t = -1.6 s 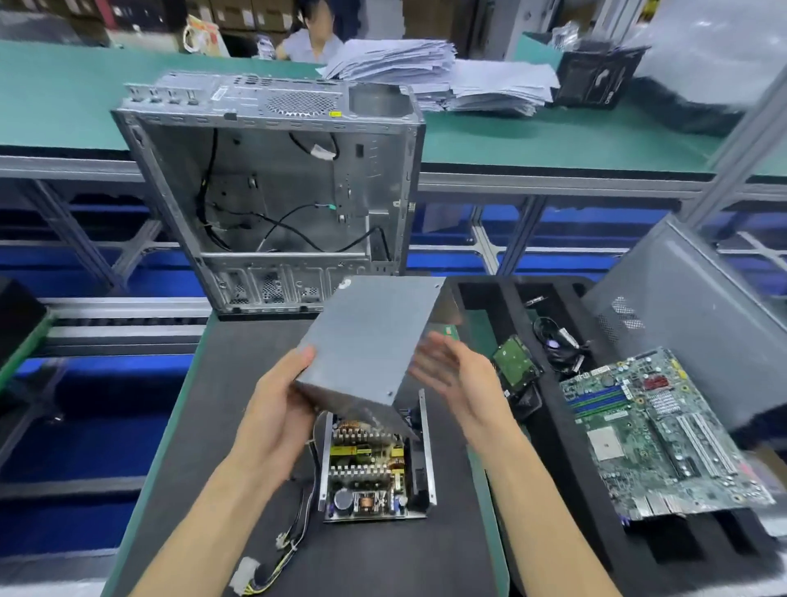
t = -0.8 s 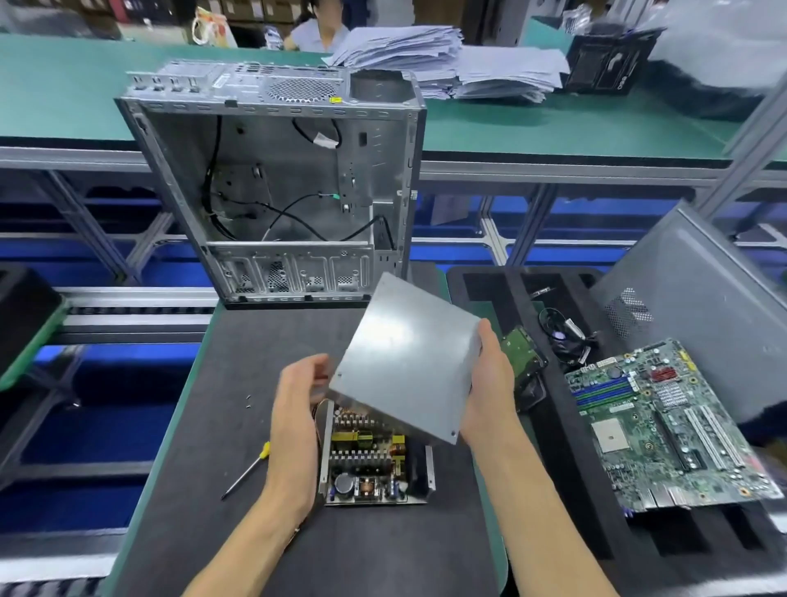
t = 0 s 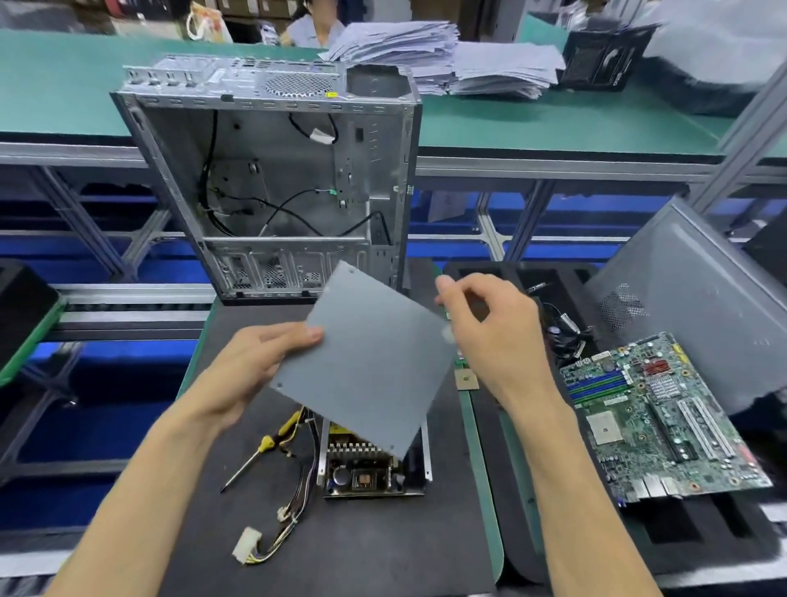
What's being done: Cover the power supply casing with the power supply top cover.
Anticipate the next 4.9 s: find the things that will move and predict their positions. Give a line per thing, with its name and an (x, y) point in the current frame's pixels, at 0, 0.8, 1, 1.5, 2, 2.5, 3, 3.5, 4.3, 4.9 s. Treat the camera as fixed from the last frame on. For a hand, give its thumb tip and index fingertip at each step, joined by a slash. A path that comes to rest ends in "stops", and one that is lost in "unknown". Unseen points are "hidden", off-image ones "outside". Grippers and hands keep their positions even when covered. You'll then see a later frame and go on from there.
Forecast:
grey metal power supply top cover: (366, 357) (388, 383) (375, 397) (374, 411) (373, 414) (379, 421) (378, 423) (387, 418) (387, 443) (387, 445)
power supply casing with circuit board and cables: (374, 455) (374, 455) (374, 455) (374, 455) (374, 455) (374, 455) (374, 455) (363, 431) (396, 461) (393, 462)
left hand: (322, 336)/(332, 332) (347, 392)/(327, 426) (333, 406)/(310, 433) (332, 421)/(309, 449) (330, 433)/(299, 459) (340, 444)/(315, 453) (343, 431)/(331, 433) (343, 467)/(332, 439) (334, 434)/(330, 419) (310, 464)/(338, 426)
right hand: (444, 274)/(441, 311) (422, 318)/(426, 348) (404, 332)/(401, 368) (402, 345)/(420, 378) (409, 344)/(421, 365) (419, 340)/(436, 379) (404, 369)/(406, 398) (405, 404)/(437, 359) (444, 393)/(422, 385) (431, 402)/(424, 389)

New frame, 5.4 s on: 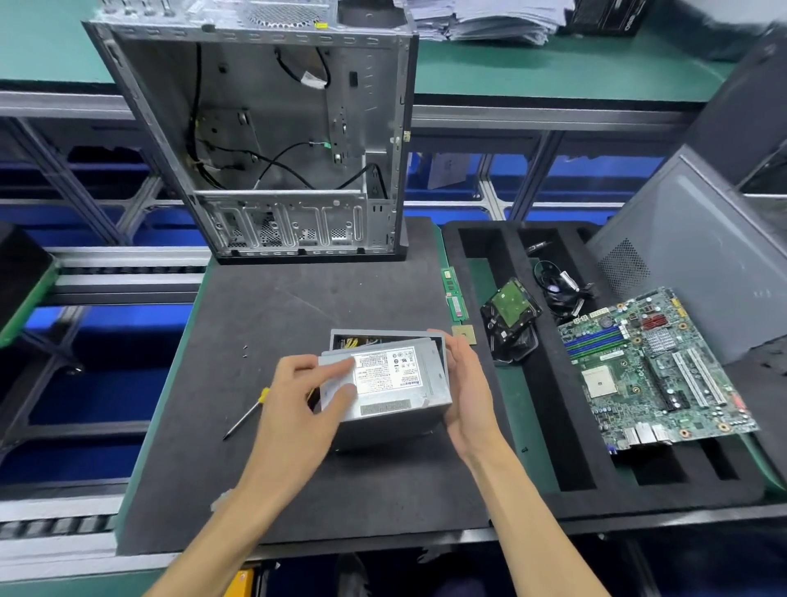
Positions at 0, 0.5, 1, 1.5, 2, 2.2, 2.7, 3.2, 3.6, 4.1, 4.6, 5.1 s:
grey metal power supply top cover: (384, 391) (384, 390) (380, 385) (380, 380) (380, 381) (381, 378) (391, 373) (392, 368) (392, 331) (384, 376) (350, 386) (368, 387)
power supply casing with circuit board and cables: (386, 380) (387, 378) (384, 375) (382, 376) (382, 375) (382, 373) (391, 369) (393, 367) (390, 340) (379, 375) (349, 383) (366, 381)
left hand: (344, 382)/(351, 356) (328, 368)/(328, 353) (329, 350)/(329, 336) (337, 343)/(347, 338) (334, 343)/(348, 337) (332, 337)/(347, 335) (408, 413)/(391, 312) (408, 390)/(386, 314) (374, 293)/(361, 290) (362, 431)/(370, 400) (319, 335)/(316, 322) (344, 356)/(329, 325)
right hand: (452, 340)/(425, 339) (441, 343)/(419, 338) (411, 353)/(413, 337) (413, 340)/(410, 337) (408, 345)/(408, 338) (409, 342)/(409, 341) (408, 334)/(409, 332) (482, 335)/(441, 340) (452, 325)/(420, 324) (373, 390)/(385, 306) (343, 418)/(339, 325) (387, 351)/(408, 308)

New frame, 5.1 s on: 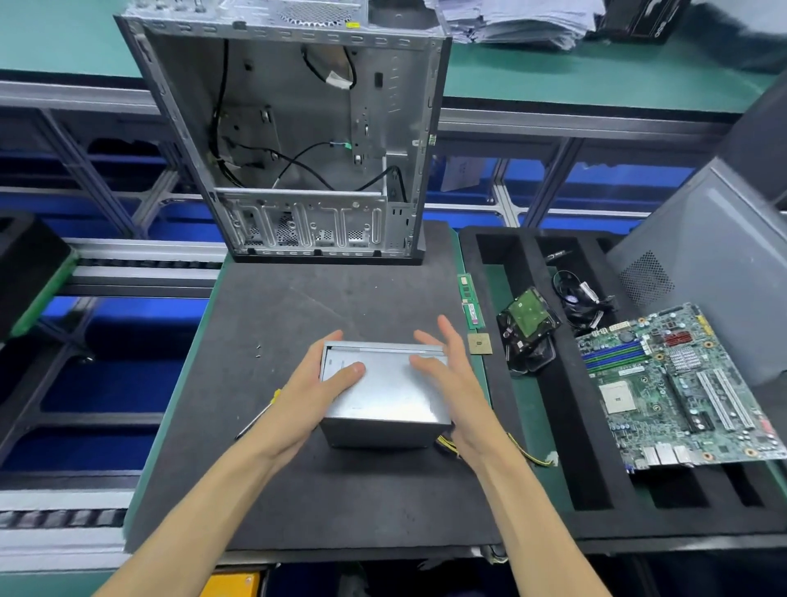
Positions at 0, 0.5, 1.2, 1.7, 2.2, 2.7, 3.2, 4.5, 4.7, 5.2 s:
grey metal power supply top cover: (385, 395) (382, 397) (388, 396) (391, 396) (385, 395) (383, 396) (382, 395) (384, 391) (394, 389) (385, 376)
left hand: (362, 362)/(347, 329) (360, 376)/(349, 335) (388, 380)/(353, 352) (399, 373)/(354, 348) (358, 349)/(346, 342) (363, 354)/(354, 343) (362, 353)/(353, 348) (364, 352)/(357, 345) (399, 429)/(382, 332) (396, 373)/(385, 296)
right hand: (406, 359)/(428, 316) (415, 371)/(412, 337) (421, 367)/(440, 381) (423, 367)/(432, 379) (423, 365)/(431, 344) (421, 365)/(415, 338) (419, 366)/(412, 342) (421, 353)/(415, 345) (420, 352)/(414, 345) (394, 382)/(418, 323)

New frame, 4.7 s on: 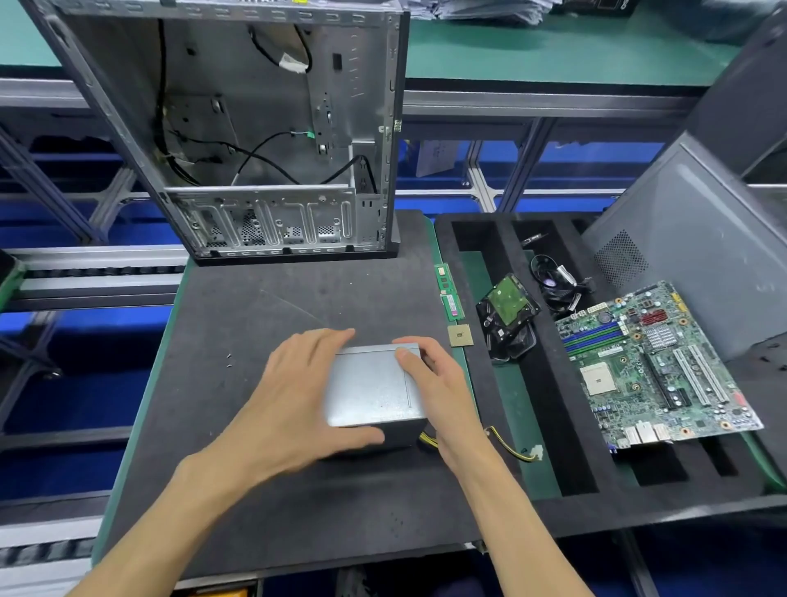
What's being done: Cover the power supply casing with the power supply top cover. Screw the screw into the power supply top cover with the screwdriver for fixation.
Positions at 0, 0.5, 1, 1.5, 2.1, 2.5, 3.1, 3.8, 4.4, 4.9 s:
grey metal power supply top cover: (371, 396) (362, 380) (403, 344) (410, 366) (422, 389) (412, 338) (366, 401) stops
power supply casing with circuit board and cables: (371, 393) (362, 380) (404, 351) (404, 353) (422, 396) (408, 355) (367, 412) stops
yellow and black screwdriver: (228, 431) (228, 431) (228, 431) (228, 431) (228, 431) (228, 431) (228, 431) (241, 407) (247, 350) (306, 324)
left hand: (379, 439)/(356, 336) (373, 379)/(357, 296) (357, 410)/(328, 359) (398, 395)/(336, 332) (380, 390)/(365, 367) (325, 376)/(358, 389) (309, 453)/(312, 447) (261, 402)/(247, 394) (273, 357)/(283, 346) (228, 367)/(229, 366)
right hand: (397, 353)/(391, 346) (372, 387)/(394, 321) (440, 353)/(428, 347) (452, 373)/(413, 361) (455, 328)/(429, 334) (458, 302)/(433, 307) (391, 355)/(387, 359) (399, 324)/(399, 317) (310, 302)/(309, 330) (369, 298)/(358, 311)

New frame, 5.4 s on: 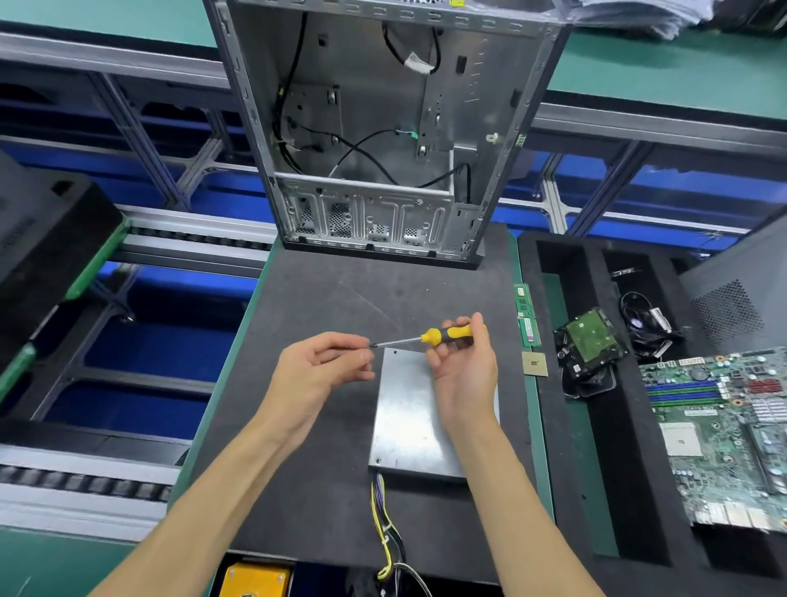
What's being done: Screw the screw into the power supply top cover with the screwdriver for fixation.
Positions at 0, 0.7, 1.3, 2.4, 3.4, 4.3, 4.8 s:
yellow and black screwdriver: (429, 337) (457, 333) (524, 306) (504, 317) (508, 324) (515, 333) (436, 325)
small screw: (371, 346) (396, 330) (450, 297) (429, 307) (425, 312) (423, 326) (401, 355)
left hand: (367, 359)/(365, 348) (385, 332)/(394, 330) (444, 303)/(448, 297) (420, 311)/(426, 300) (415, 315)/(424, 314) (389, 322)/(386, 298) (396, 371)/(392, 356)
right hand: (470, 316)/(454, 325) (498, 315)/(480, 325) (572, 290)/(550, 300) (549, 301)/(531, 313) (552, 308)/(532, 320) (562, 309)/(540, 323) (440, 283)/(443, 296)

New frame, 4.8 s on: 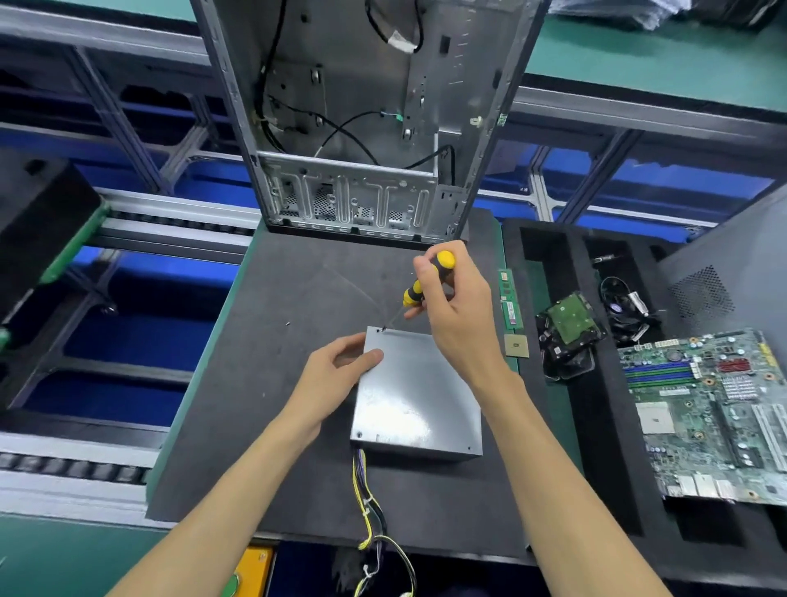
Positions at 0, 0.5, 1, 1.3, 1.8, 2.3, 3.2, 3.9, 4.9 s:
yellow and black screwdriver: (413, 294) (394, 291) (389, 284) stops
right hand: (419, 256)/(422, 269) (395, 257)/(386, 246) (372, 248)/(389, 244) (371, 245)/(386, 245) (392, 237)/(371, 246) (391, 244)/(372, 258) (394, 234)/(362, 248) (397, 239)/(371, 245) (390, 241)/(366, 244)

